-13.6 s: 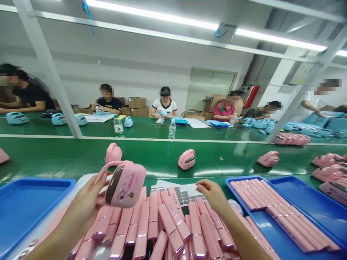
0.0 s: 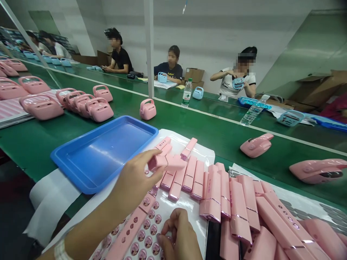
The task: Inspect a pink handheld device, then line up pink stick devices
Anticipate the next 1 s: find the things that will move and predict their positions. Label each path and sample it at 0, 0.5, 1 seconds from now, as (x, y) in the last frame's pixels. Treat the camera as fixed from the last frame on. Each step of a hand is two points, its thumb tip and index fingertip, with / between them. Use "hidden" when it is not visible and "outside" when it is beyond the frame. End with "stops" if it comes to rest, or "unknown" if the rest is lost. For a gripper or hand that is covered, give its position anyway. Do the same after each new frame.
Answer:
pink stick microphone: (167, 163) (172, 202) (178, 250)

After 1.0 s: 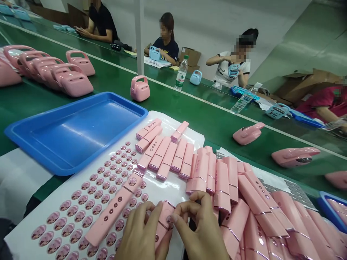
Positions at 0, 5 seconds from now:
pink stick microphone: (163, 224) (144, 219)
left hand: (159, 224)/(164, 204) (142, 146)/(145, 145)
right hand: (177, 211)/(189, 201) (170, 223)/(167, 215)

